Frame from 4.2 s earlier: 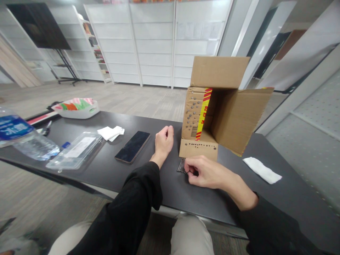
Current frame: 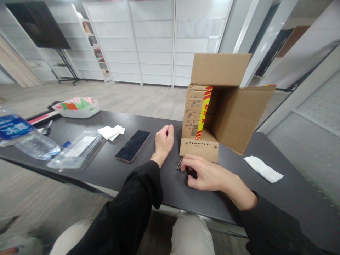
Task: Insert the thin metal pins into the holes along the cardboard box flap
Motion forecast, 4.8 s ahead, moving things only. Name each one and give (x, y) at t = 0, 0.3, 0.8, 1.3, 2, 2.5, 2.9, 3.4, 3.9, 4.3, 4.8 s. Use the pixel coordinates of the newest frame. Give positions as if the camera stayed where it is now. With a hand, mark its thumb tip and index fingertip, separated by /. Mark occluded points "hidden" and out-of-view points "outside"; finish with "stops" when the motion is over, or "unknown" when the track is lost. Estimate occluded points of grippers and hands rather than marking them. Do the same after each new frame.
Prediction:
right hand: (192, 178)/(185, 175) (192, 177)/(182, 172) (192, 178)/(180, 172) (191, 178)/(180, 172) (191, 178)/(181, 174) (190, 178)/(180, 174) (190, 178)/(177, 171) (190, 178)/(178, 172) (189, 178)/(175, 171) stops

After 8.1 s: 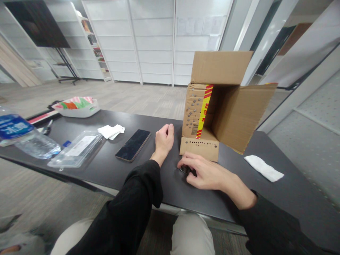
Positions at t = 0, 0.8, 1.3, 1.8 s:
right hand: (192, 175)/(179, 170) (195, 174)/(177, 166) (183, 176)/(176, 165) (177, 174)/(176, 164)

